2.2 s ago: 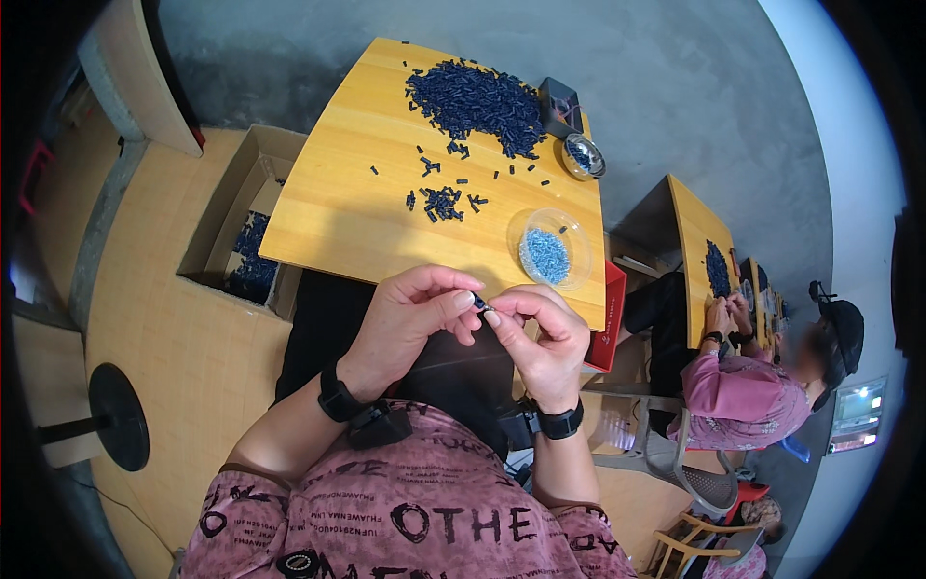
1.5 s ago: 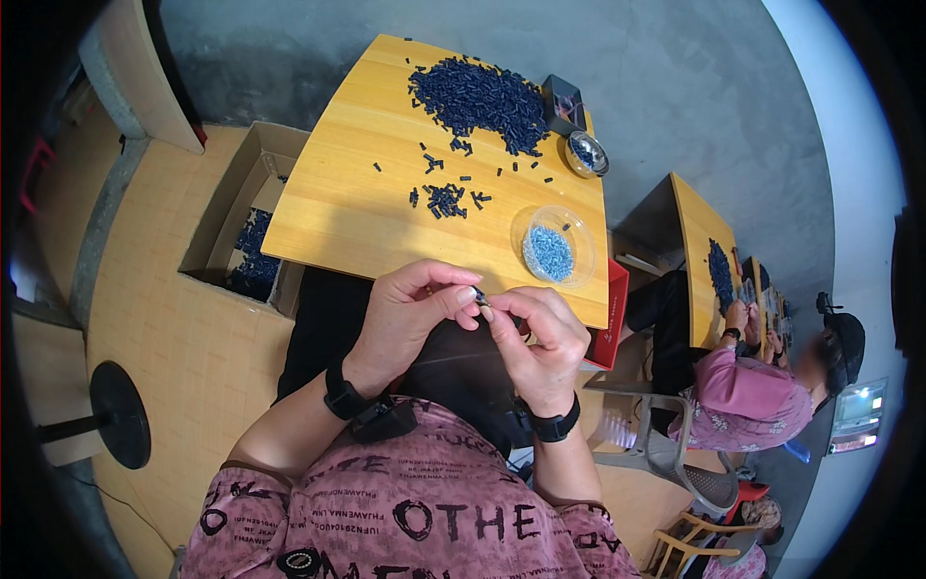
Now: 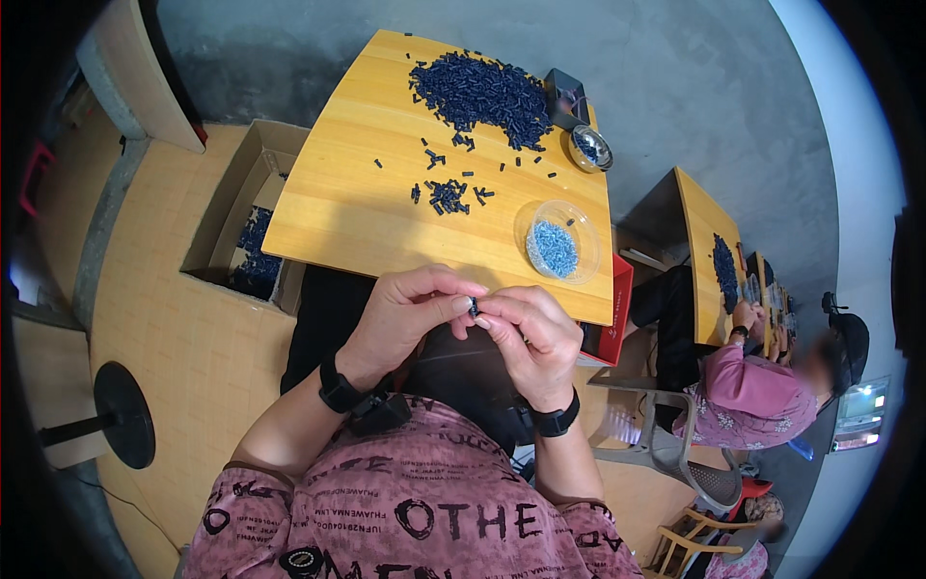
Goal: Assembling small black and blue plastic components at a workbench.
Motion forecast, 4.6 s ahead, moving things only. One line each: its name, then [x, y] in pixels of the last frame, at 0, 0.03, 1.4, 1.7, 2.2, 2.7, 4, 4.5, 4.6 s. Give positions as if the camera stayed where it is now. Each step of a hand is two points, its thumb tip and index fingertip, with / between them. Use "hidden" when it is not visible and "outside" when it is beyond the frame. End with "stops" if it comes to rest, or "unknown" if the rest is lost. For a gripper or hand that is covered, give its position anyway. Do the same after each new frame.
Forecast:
small black plastic shell: [473, 307] [474, 306] [422, 259] [427, 257] [452, 272] [467, 285] [471, 304] [453, 278] [442, 267]
small black plastic shell: hidden hidden [474, 216] [472, 233] [455, 295] [473, 303] [472, 311] hidden hidden
left hand: [467, 305]/[483, 290] [467, 304]/[483, 289] [408, 254]/[417, 246] [414, 255]/[424, 243] [439, 268]/[452, 253] [453, 285]/[468, 268] [459, 296]/[471, 282] [446, 277]/[451, 264] [439, 267]/[442, 256]
right hand: [482, 320]/[488, 306] [482, 319]/[488, 305] [481, 219]/[478, 209] [480, 234]/[484, 231] [460, 305]/[469, 295] [477, 312]/[491, 309] [467, 327]/[488, 317] [468, 292]/[475, 284] [469, 283]/[472, 275]

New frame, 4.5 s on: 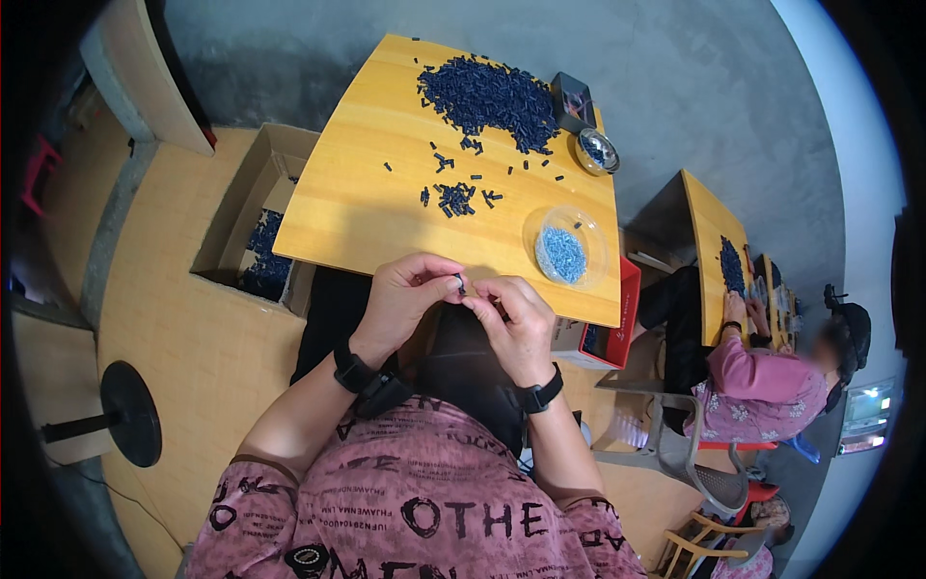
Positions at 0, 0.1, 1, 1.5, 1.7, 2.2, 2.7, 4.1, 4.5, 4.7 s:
small black plastic shell: [462, 284] [450, 272] hidden hidden hidden [423, 248] [389, 243] hidden hidden hidden
left hand: [455, 282]/[460, 269] [447, 272]/[451, 262] [447, 268]/[446, 250] [448, 268]/[452, 256] [449, 266]/[454, 256] [417, 251]/[421, 236] [387, 251]/[388, 231] [246, 234]/[243, 221] [228, 238]/[218, 228] [285, 223]/[289, 212]
right hand: [476, 298]/[483, 289] [478, 288]/[480, 281] [455, 260]/[459, 260] [452, 266]/[462, 266] [454, 266]/[466, 265] [465, 264]/[463, 261] [457, 261]/[456, 256] [457, 246]/[451, 229] [461, 239]/[461, 225] [456, 225]/[462, 220]

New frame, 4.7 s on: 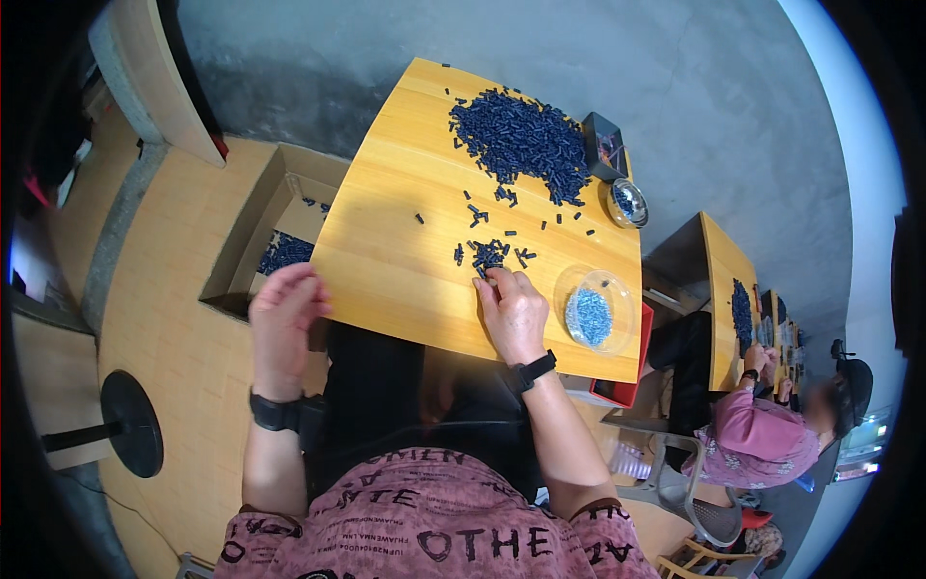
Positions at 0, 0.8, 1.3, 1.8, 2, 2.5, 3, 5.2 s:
small black plastic shell: hidden [487, 310] [505, 334] [504, 331] [509, 333] [508, 343] [514, 348] [513, 349]
left hand: [308, 279]/[311, 266] [476, 307]/[481, 301] [497, 329]/[501, 317] [491, 328]/[498, 315] [494, 328]/[502, 317] [495, 339]/[505, 327] [501, 343]/[511, 334] [501, 342]/[509, 335]
right hand: [486, 283]/[491, 278] [500, 325]/[504, 319] [594, 315]/[597, 311] [603, 314]/[606, 312] [613, 315]/[613, 308] [614, 319]/[614, 308] [622, 321]/[621, 313] [603, 314]/[603, 299]

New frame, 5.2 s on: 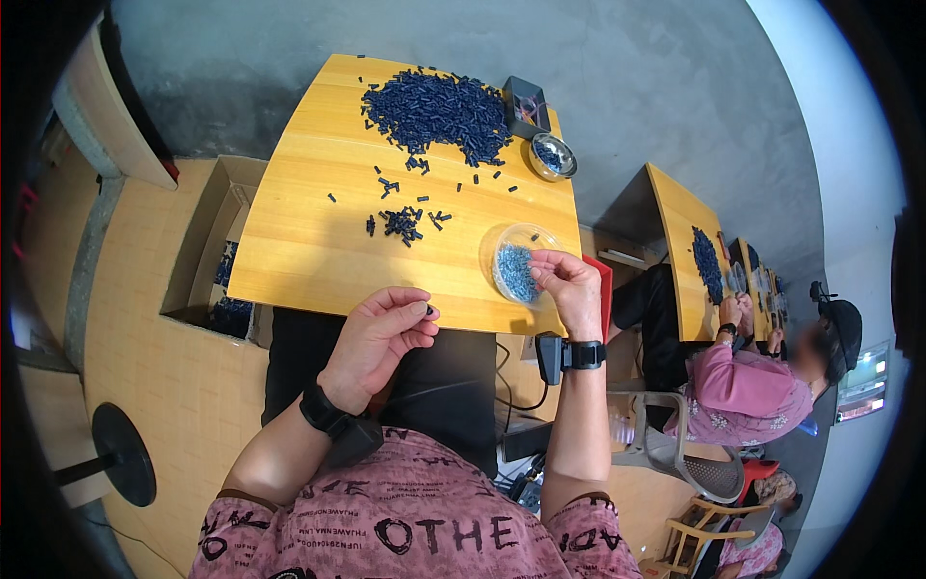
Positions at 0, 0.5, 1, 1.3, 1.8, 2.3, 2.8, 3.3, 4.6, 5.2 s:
small black plastic shell: [430, 310] [433, 312] [446, 327] [441, 325] [434, 322] [428, 319] [421, 317] [420, 322] hidden [374, 295]
tiny light blue plastic insert: [530, 265] [527, 271] [446, 323] hidden hidden hidden hidden [420, 328] hidden hidden
left hand: [415, 303]/[424, 296] [418, 306]/[430, 295] [434, 322]/[447, 315] [432, 320]/[445, 321] [409, 307]/[416, 309] [421, 335]/[423, 340] [405, 308]/[420, 305] [405, 310]/[413, 308] [398, 319]/[404, 315] [360, 286]/[372, 282]
right hand: [536, 269]/[534, 254] [532, 277]/[535, 254] [455, 324]/[450, 307] [450, 323]/[437, 308] [427, 319]/[418, 306] [432, 339]/[428, 327] [436, 326]/[443, 315] [430, 331]/[437, 326] [406, 329]/[410, 320] [414, 248]/[413, 242]

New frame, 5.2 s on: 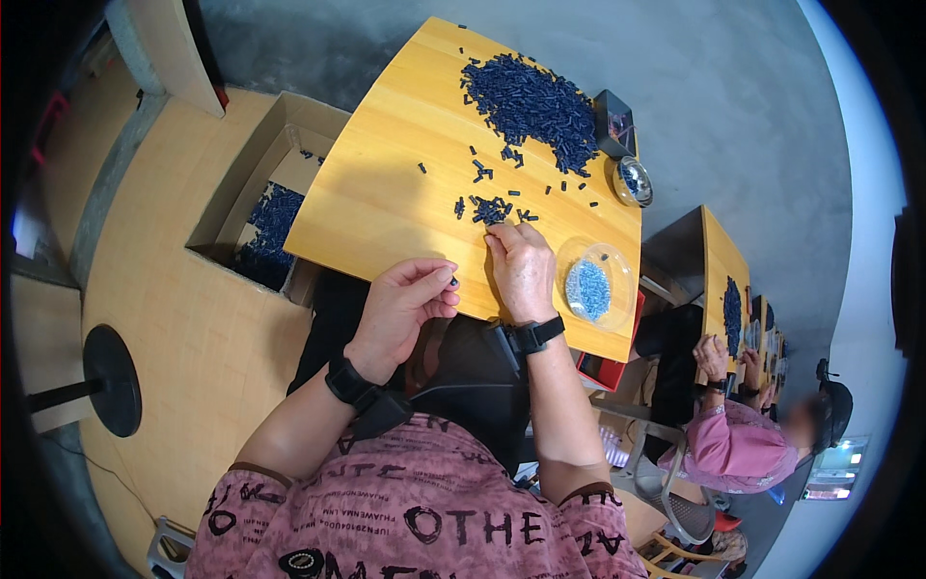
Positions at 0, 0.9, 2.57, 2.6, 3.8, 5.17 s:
small black plastic shell: [453, 282] [482, 296] [496, 323] [496, 322] [510, 344] [483, 291]
small black plastic shell: [486, 232] hidden [502, 336] [502, 335] [511, 348] hidden
left hand: [441, 270]/[452, 268] [468, 293]/[480, 278] [485, 320]/[494, 307] [486, 320]/[495, 307] [500, 340]/[507, 325] [479, 294]/[485, 279]
right hand: [495, 240]/[496, 235] [517, 292]/[522, 293] [507, 348]/[510, 336] [507, 348]/[510, 336] [504, 358]/[526, 339] [483, 307]/[497, 292]

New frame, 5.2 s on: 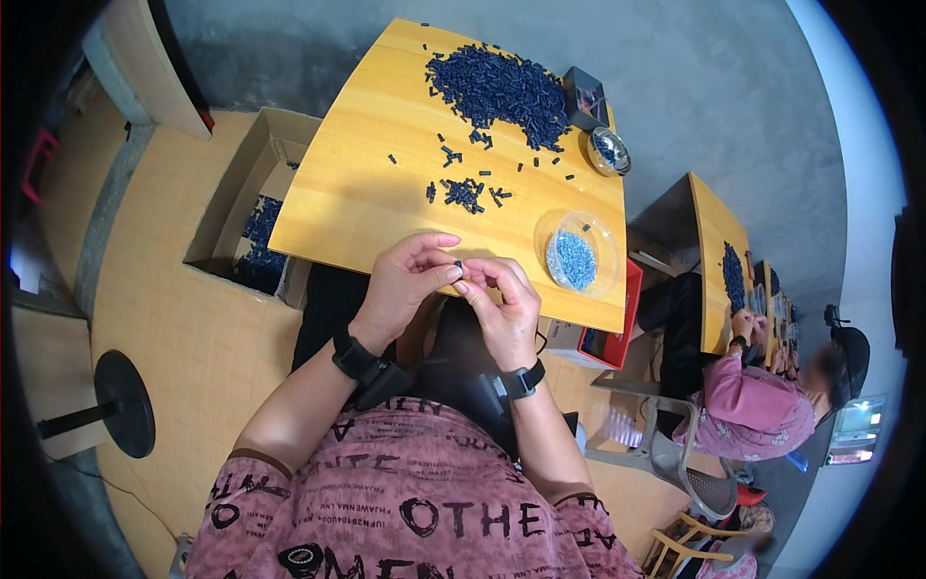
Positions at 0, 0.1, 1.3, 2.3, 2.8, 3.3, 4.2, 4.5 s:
small black plastic shell: [459, 268] [453, 261] hidden [440, 262] hidden hidden hidden hidden
small black plastic shell: hidden hidden hidden hidden hidden [465, 207] [470, 252] [463, 254]
left hand: [455, 270]/[459, 256] [450, 263]/[453, 248] [450, 270]/[456, 256] [433, 259]/[436, 247] [300, 214]/[294, 200] [269, 199]/[271, 188] [466, 263]/[467, 250] [461, 260]/[463, 250]
right hand: [461, 284]/[472, 267] [458, 275]/[467, 257] [456, 265]/[462, 266] [467, 269]/[466, 263] [472, 265]/[473, 259] [476, 224]/[476, 215] [471, 257]/[476, 246] [482, 257]/[480, 250]

